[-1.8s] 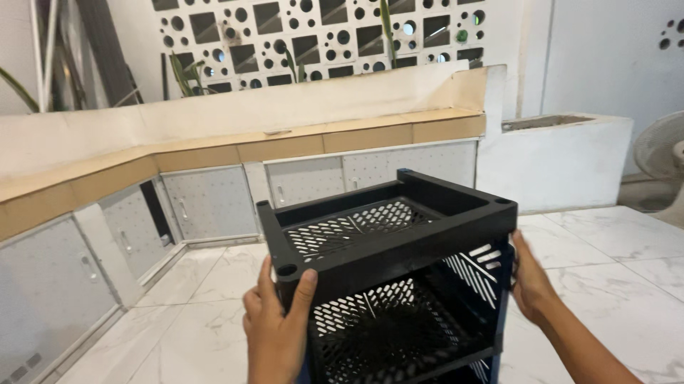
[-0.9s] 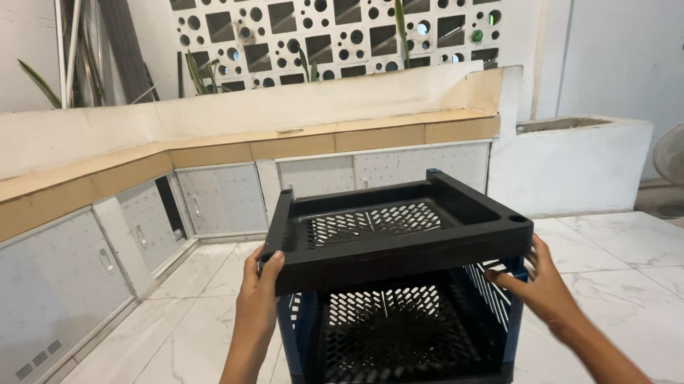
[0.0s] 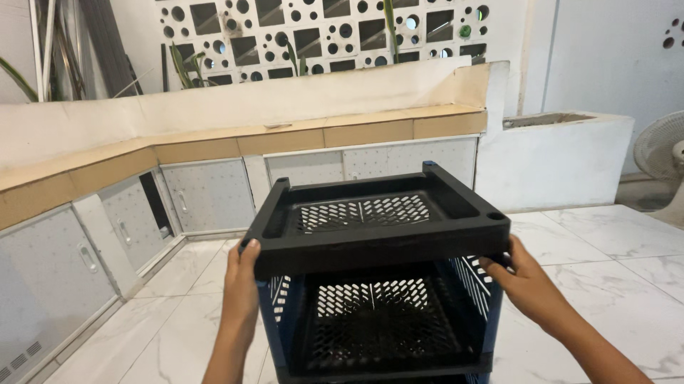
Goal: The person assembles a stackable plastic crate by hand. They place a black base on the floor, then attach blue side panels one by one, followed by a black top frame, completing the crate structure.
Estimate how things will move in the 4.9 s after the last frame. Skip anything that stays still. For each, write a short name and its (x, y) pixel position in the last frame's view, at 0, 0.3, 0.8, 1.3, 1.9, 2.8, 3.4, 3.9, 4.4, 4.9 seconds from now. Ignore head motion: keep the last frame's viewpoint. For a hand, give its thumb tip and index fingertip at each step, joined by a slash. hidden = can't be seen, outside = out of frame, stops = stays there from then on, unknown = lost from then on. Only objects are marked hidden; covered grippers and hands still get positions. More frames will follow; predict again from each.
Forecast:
black perforated plastic tray: (369, 222) (370, 225) (371, 227) (368, 225) (374, 226) (356, 230) (361, 232) (379, 231) stops
black and blue stackable crate: (379, 322) (381, 322) (382, 325) (377, 324) (380, 327) (382, 325) (370, 326) (365, 317) (384, 322) (371, 333)
left hand: (252, 242)/(255, 238) (256, 247)/(259, 250) (257, 249)/(258, 252) (252, 250)/(257, 247) (307, 297)/(284, 272) (315, 313)/(276, 279) (279, 293)/(251, 277) (369, 241)/(310, 227) (418, 316)/(390, 253) (350, 283)/(328, 239)
right hand: (480, 259)/(486, 236) (487, 252)/(492, 235) (498, 245)/(492, 242) (494, 250)/(511, 220) (450, 225)/(447, 219) (282, 201)/(296, 149) (443, 239)/(448, 232) (397, 292)/(411, 279) (450, 222)/(439, 224) (363, 283)/(350, 251)

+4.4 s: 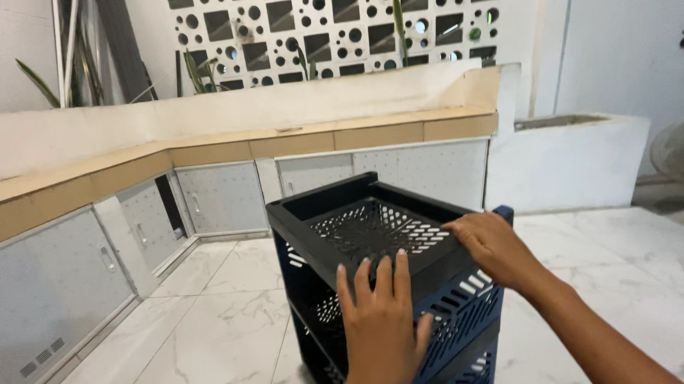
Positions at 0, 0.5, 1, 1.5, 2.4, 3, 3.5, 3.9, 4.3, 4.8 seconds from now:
black perforated plastic tray: (376, 235) (381, 233) (390, 234) (384, 236) (383, 197) (381, 194) (385, 233) (380, 230) (382, 230) (388, 230)
black and blue stackable crate: (390, 320) (378, 331) (380, 330) (392, 329) (391, 292) (390, 291) (392, 326) (391, 324) (394, 317) (400, 321)
left hand: (424, 315)/(396, 252) (356, 282)/(334, 238) (435, 335)/(394, 263) (282, 296)/(254, 257) (293, 268)/(263, 243) (292, 265)/(265, 239) (301, 333)/(268, 302) (302, 341)/(272, 309) (304, 337)/(276, 306) (307, 346)/(276, 309)
right hand: (455, 222)/(444, 224) (370, 281)/(356, 250) (425, 245)/(418, 213) (460, 173)/(482, 141) (489, 242)/(510, 189) (481, 234)/(501, 183) (505, 297)/(532, 252) (435, 226)/(459, 176) (351, 303)/(353, 295) (401, 274)/(373, 264)

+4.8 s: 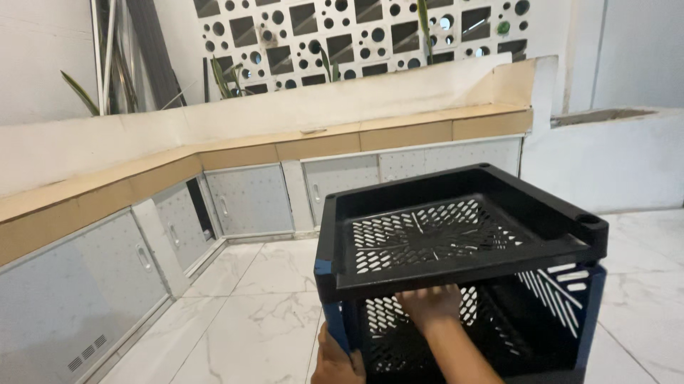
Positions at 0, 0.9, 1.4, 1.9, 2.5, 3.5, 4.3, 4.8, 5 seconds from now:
black perforated plastic tray: (433, 235) (436, 227) (451, 215) (445, 196) (448, 200) (428, 212) (395, 229) (443, 229) (439, 230)
black and blue stackable crate: (454, 331) (457, 333) (459, 332) (458, 314) (459, 314) (463, 335) stops
left hand: (354, 354)/(322, 316) (356, 348)/(325, 316) (361, 345)/(335, 316) (358, 349)/(336, 315) (355, 352)/(334, 321) (274, 263)/(310, 253) (390, 228)/(345, 282) (438, 240)/(411, 264) (441, 239)/(404, 270)
right hand: (450, 281)/(417, 269) (419, 309)/(394, 292) (407, 264)/(375, 252) (466, 239)/(429, 226) (440, 253)/(403, 231) (543, 203)/(508, 211) (508, 228)/(502, 235) (559, 235)/(563, 237) (561, 234)/(563, 243)

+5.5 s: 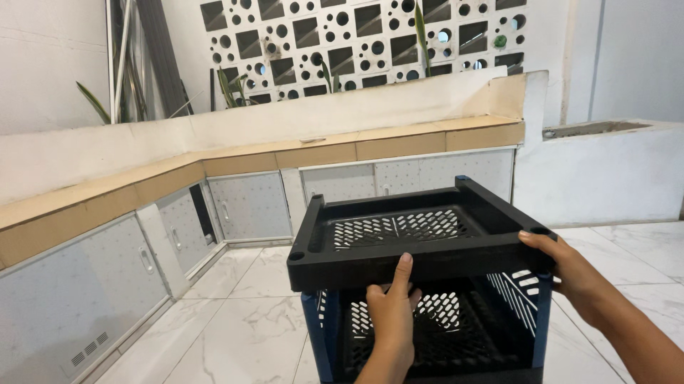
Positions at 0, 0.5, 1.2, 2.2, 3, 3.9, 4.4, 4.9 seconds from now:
black perforated plastic tray: (406, 237) (407, 238) (407, 248) (425, 242) (429, 251) (413, 246) (409, 235) (403, 233)
black and blue stackable crate: (427, 331) (427, 331) (426, 343) (418, 329) (439, 337) (403, 335) (418, 329) (416, 323)
left hand: (405, 254)/(402, 283) (405, 263)/(411, 291) (338, 320)/(306, 284) (391, 332)/(336, 293) (428, 356)/(388, 321) (502, 380)/(417, 320) (332, 322)/(294, 269) (323, 320)/(287, 273)
right hand: (530, 232)/(529, 251) (530, 238)/(532, 242) (478, 232)/(485, 246) (431, 290)/(443, 250) (482, 247)/(488, 263) (412, 280)/(418, 293) (352, 284)/(350, 247) (506, 228)/(518, 221)

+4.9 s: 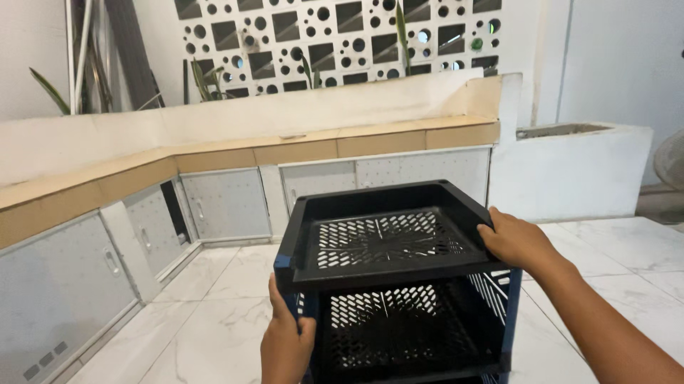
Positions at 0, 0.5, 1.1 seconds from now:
black and blue stackable crate: (398, 325) (402, 344) (402, 344)
left hand: (304, 324)/(265, 276) (405, 210)/(387, 155) (417, 226)/(396, 173)
right hand: (484, 229)/(496, 222) (427, 191)/(451, 151) (452, 184)/(459, 149)

